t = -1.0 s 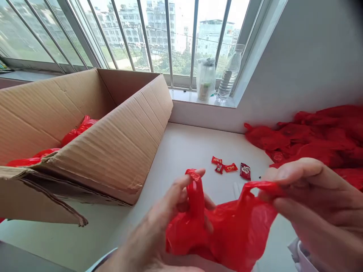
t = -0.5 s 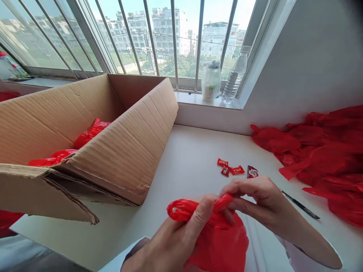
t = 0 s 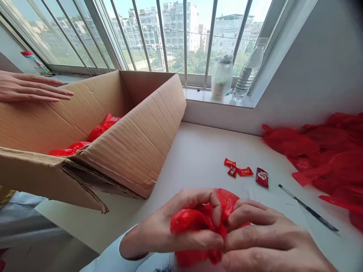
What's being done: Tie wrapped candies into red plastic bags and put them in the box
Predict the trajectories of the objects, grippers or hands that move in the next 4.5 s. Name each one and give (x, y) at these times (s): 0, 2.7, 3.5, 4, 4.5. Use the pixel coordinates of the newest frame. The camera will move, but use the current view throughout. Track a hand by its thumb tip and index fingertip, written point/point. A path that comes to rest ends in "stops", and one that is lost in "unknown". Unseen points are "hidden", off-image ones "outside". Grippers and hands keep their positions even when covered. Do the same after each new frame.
red plastic bag of candies: hidden outside (293, 200) (228, 198) (222, 198)

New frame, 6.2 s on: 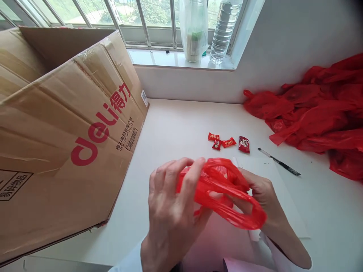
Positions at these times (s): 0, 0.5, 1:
red plastic bag of candies: (213, 185) (197, 184) (196, 205)
right hand: (225, 189)/(228, 188) (274, 181)/(272, 176) unknown

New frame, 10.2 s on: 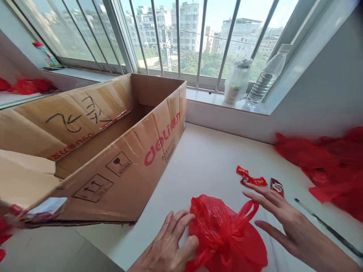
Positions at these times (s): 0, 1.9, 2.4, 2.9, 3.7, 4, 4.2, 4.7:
red plastic bag of candies: hidden hidden outside (263, 214) (233, 198) (242, 199) (243, 194) (248, 188)
right hand: (255, 225)/(243, 200) (283, 134)/(273, 128) outside (291, 203)/(280, 208) (242, 192)/(245, 191) (246, 190)/(253, 195) (257, 189)/(269, 196) (265, 200)/(255, 174)

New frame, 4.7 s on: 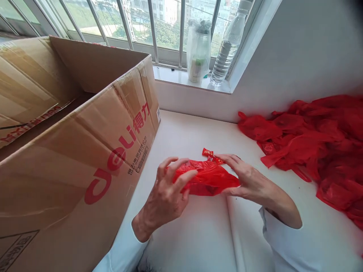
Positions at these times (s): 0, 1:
red plastic bag of candies: (204, 178) (193, 177)
left hand: (183, 183)/(192, 174) (173, 195)/(183, 195)
right hand: (220, 186)/(212, 162) (227, 194)/(209, 193)

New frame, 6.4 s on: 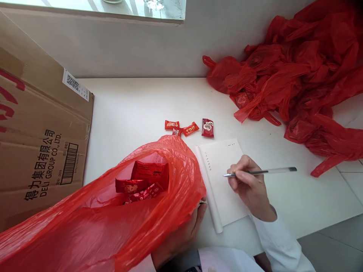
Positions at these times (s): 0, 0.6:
black and clear pen: (260, 172) (260, 216)
left hand: (200, 210)/(207, 200) (206, 219)/(210, 191)
right hand: (234, 170)/(238, 177) (228, 205)/(229, 222)

